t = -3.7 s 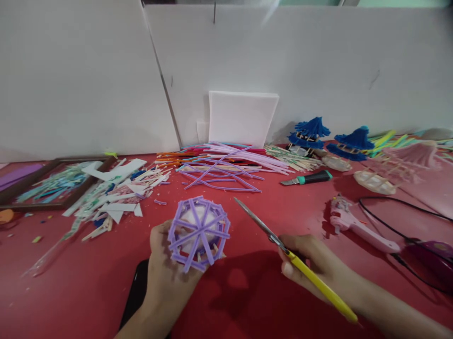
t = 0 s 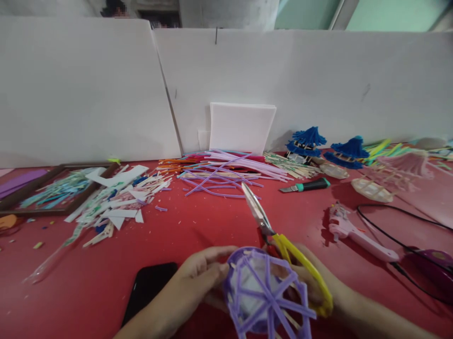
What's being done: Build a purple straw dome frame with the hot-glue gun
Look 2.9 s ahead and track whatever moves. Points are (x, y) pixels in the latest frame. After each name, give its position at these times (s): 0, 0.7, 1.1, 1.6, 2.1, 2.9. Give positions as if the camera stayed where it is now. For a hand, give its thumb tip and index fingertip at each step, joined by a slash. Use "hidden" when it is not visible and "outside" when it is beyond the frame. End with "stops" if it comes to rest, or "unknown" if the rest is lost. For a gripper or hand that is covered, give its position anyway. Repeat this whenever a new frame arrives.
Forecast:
purple straw dome frame: (268, 295) (211, 217) (212, 220) (213, 224) (213, 226) (211, 232)
yellow-handled scissors: hidden (293, 244) (281, 256) (282, 259) (282, 261) (284, 263)
left hand: (231, 262)/(238, 249) (201, 236)/(194, 229) (202, 233)/(197, 226) (207, 236)/(199, 227) (206, 235)/(200, 224) (210, 245)/(202, 227)

